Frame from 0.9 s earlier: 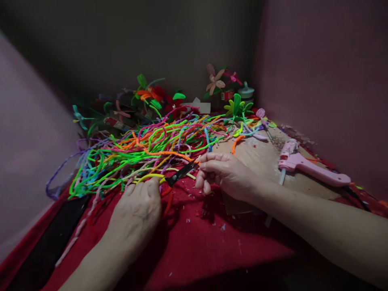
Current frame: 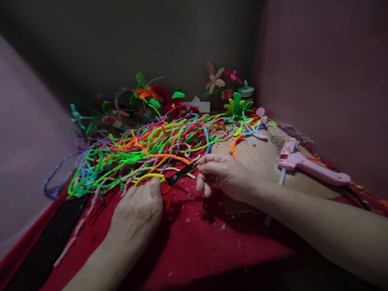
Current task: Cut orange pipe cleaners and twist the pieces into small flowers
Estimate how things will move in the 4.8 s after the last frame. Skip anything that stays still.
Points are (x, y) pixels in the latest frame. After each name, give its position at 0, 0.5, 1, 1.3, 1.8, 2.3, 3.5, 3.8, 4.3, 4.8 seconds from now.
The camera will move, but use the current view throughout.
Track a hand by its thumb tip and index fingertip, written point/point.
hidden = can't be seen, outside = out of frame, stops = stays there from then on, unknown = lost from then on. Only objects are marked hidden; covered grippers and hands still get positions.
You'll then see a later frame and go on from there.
long orange pipe cleaner: (155, 156) (158, 156) (158, 155) (157, 156) (159, 156) (168, 147) (193, 161) (193, 164) (185, 175) (182, 177)
red and yellow handled scissors: (169, 181) (170, 184) (169, 185) (168, 185) (168, 185) hidden (185, 193) stops
left hand: (153, 192)/(156, 190) (152, 195)/(156, 200) (152, 197)/(156, 200) (151, 198)/(156, 198) (150, 200)/(155, 201) unknown
right hand: (199, 170)/(200, 172) (199, 171)/(200, 172) (200, 171)/(199, 170) (200, 172)/(199, 172) (199, 173)/(200, 172) (207, 161)/(204, 159) (199, 156)/(195, 165) (195, 165)/(195, 164) (191, 175)/(187, 174) (188, 184)/(192, 189)

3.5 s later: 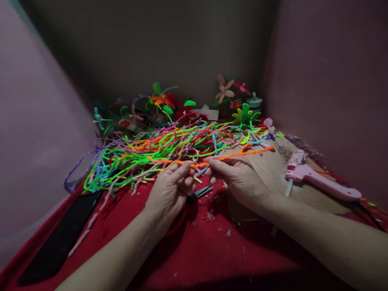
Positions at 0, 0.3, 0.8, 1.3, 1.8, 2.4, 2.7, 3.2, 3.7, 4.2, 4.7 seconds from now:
long orange pipe cleaner: (203, 165) (203, 168) (196, 178) (193, 179) (193, 178) (198, 168) (201, 165) (202, 168) (201, 169) stops
red and yellow handled scissors: (194, 196) (194, 196) (194, 196) (194, 196) (194, 196) (186, 200) (169, 196) (177, 191) (179, 191) stops
left hand: (195, 164)/(193, 166) (194, 164)/(190, 167) (191, 166)/(188, 172) (194, 169)/(189, 178) (176, 159)/(175, 169) (174, 211)/(177, 211) (159, 205)/(163, 198) (153, 205)/(170, 189) (157, 203)/(172, 188) (159, 205)/(174, 194) (163, 203)/(177, 193)
right hand: (210, 161)/(205, 169) (206, 169)/(205, 168) (202, 178)/(198, 177) (198, 186)/(202, 191) (200, 185)/(201, 189) (203, 174)/(204, 179) (207, 171)/(210, 176) (206, 173)/(207, 179) (206, 177)/(205, 178) (205, 177)/(210, 185) (207, 181)/(213, 186)

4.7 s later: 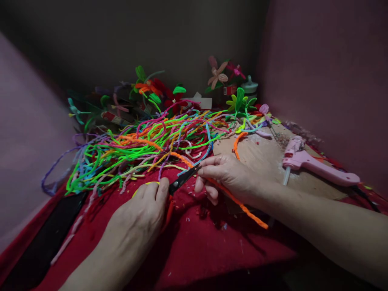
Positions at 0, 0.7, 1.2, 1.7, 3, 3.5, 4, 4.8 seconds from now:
long orange pipe cleaner: (192, 166) (191, 162) (188, 178) (187, 176) (197, 159) (198, 159) (201, 153) (173, 167)
red and yellow handled scissors: (172, 188) (141, 176) (155, 160) (157, 160) (174, 177) (174, 178) (171, 192) (195, 184)
left hand: (152, 202)/(168, 189) (158, 188)/(154, 169) (182, 166)/(172, 154) (181, 166)/(172, 153) (169, 187)/(173, 168) (169, 187)/(176, 174) (166, 196)/(176, 188) (160, 144)/(167, 152)
right hand: (199, 175)/(205, 181) (194, 163)/(197, 169) (191, 183)/(193, 189) (190, 181)/(195, 183) (203, 166)/(204, 163) (203, 167)/(202, 165) (203, 162)/(204, 159) (189, 182)/(186, 192)

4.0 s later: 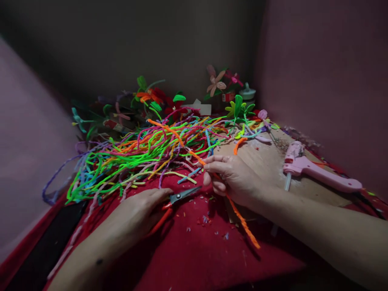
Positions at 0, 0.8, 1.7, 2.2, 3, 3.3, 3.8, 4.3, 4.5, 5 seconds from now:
long orange pipe cleaner: (201, 161) (174, 176) (166, 164) (176, 174) (184, 152) (178, 153) (164, 154) (161, 159) (155, 161) (162, 159)
red and yellow handled scissors: (172, 200) (187, 196) stops
left hand: (167, 205)/(177, 196) (161, 153)/(167, 160) (163, 162)/(164, 161) (193, 172)/(193, 174) (203, 175)/(200, 171) (203, 177)/(203, 176) (194, 173)/(192, 173) (195, 175)/(197, 176) (194, 176)/(196, 181) (187, 170)/(188, 171)
right hand: (204, 170)/(205, 166) (190, 191)/(187, 201) (206, 162)/(200, 163) (199, 167)/(196, 170) (196, 179)/(194, 184) (199, 184)/(194, 189) (195, 184)/(198, 184) (194, 187)/(199, 181) (193, 189)/(195, 182) (193, 193)/(194, 191)

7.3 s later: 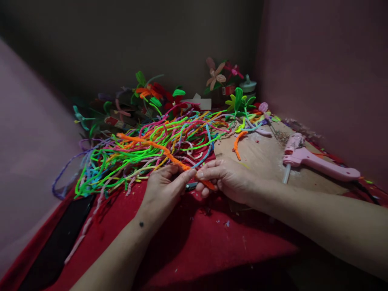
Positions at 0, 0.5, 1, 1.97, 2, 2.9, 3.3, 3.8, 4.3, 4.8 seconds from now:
long orange pipe cleaner: (172, 158) (179, 157) (169, 165) (171, 160) (171, 160) (174, 167) (175, 172) (168, 173) (183, 168) (186, 164)
left hand: (195, 170)/(190, 183) (195, 171)/(192, 172) (196, 172)/(193, 179) (187, 167)/(191, 165) (187, 168)/(191, 166) (184, 178)/(182, 183) (184, 178)/(184, 183) (192, 182)/(187, 187) (192, 175)/(187, 185) (182, 172)/(185, 168)
right hand: (198, 178)/(198, 180) (197, 172)/(199, 175) (194, 173)/(200, 179) (192, 170)/(193, 173) (192, 172)/(193, 175) (188, 180)/(193, 183) (189, 181)/(193, 184) (195, 180)/(195, 189) (194, 179)/(194, 182) (192, 170)/(194, 177)

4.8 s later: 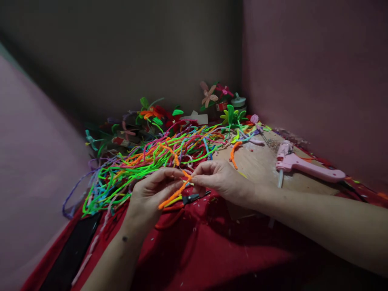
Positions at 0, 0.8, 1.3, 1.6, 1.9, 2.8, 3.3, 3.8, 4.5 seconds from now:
long orange pipe cleaner: (186, 176) (185, 179) (185, 180) (184, 181) (184, 192) (182, 177) (183, 178) (181, 175) (174, 167)
left hand: (183, 184)/(185, 180) (183, 188)/(184, 193) (186, 187)/(186, 194) (181, 189)/(177, 198) (181, 191)/(179, 197) (190, 179)/(191, 179) (189, 178)/(187, 182) (190, 179)/(189, 178) (191, 169)/(190, 170)
right hand: (191, 181)/(194, 187) (191, 191)/(189, 197) (192, 190)/(193, 197) (191, 188)/(188, 187) (188, 189)/(185, 189) (189, 186)/(189, 194) (188, 194)/(190, 199) (185, 190)/(191, 195) (190, 178)/(191, 183)

